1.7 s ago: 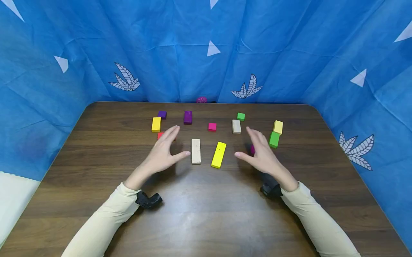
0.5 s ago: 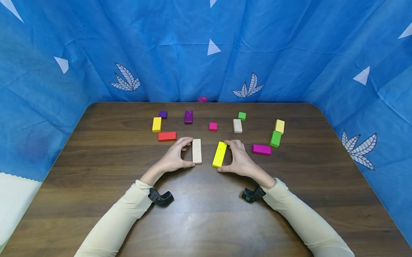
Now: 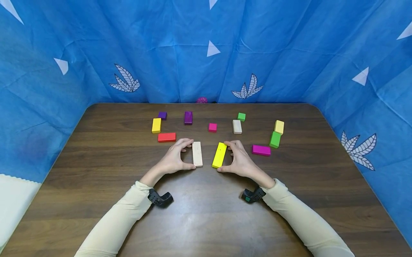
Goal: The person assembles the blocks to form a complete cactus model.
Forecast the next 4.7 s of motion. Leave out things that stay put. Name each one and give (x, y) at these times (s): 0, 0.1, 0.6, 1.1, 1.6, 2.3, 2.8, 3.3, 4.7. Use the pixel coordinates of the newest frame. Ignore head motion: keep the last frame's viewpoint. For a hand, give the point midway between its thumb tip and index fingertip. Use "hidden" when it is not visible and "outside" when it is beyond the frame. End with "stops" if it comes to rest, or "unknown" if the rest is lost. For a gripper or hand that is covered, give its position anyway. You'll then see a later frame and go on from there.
long natural wood block: (198, 153) (197, 155) (203, 164) (207, 185) (211, 188) stops
long bright yellow block: (220, 155) (219, 155) (220, 154) (218, 154) (214, 155) (210, 157) stops
left hand: (194, 154) (194, 154) (200, 165) (204, 186) (208, 191) (209, 190) (209, 190) (209, 190) (209, 182)
right hand: (221, 157) (221, 157) (221, 156) (218, 154) (214, 155) (212, 154) (212, 155) (212, 156) (217, 145)

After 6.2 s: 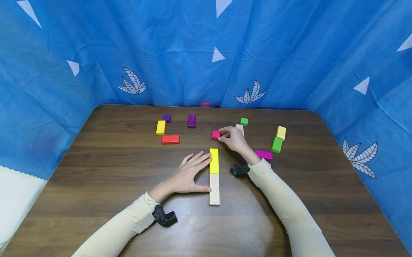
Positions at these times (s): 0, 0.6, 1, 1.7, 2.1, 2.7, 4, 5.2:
small pink cube: (216, 135) (215, 143) stops
right hand: (218, 135) (217, 142) (217, 143) (217, 144) (215, 143) (217, 142) (274, 156) (267, 156)

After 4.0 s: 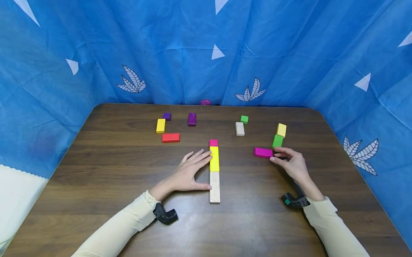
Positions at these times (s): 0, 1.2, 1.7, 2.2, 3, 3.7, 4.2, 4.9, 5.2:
magenta rectangular block: (264, 152) (260, 153) (237, 153) (230, 155) stops
right hand: (274, 154) (268, 154) (244, 154) (237, 156) (234, 158) (234, 158) (254, 145) (281, 141) (280, 142)

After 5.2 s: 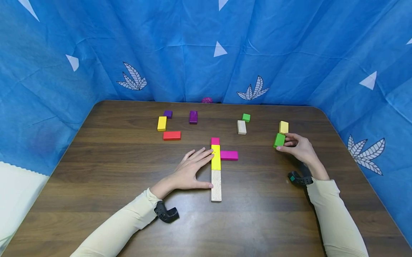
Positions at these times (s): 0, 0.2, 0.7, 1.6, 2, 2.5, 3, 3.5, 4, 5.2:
green rectangular block: (279, 141) (279, 141) (280, 140) (276, 140) (264, 139) (244, 140) (238, 141) stops
right hand: (283, 141) (283, 141) (284, 141) (281, 140) (268, 140) (248, 140) (241, 142) stops

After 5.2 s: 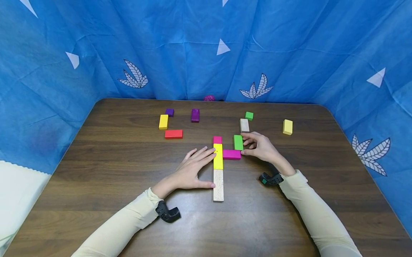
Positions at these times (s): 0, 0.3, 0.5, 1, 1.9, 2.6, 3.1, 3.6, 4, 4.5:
pale yellow short block: (288, 126) (288, 126) (288, 126) (288, 126) (288, 126) (286, 127) (282, 128) (252, 129) (242, 132) (240, 128)

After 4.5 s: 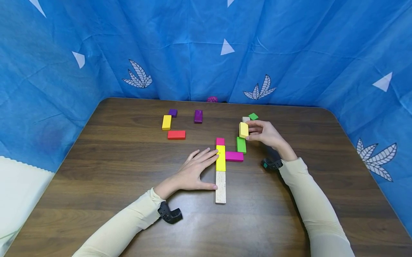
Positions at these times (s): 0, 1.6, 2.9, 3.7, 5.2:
right hand: (247, 130) (245, 127) (245, 130) (245, 131) (240, 147)

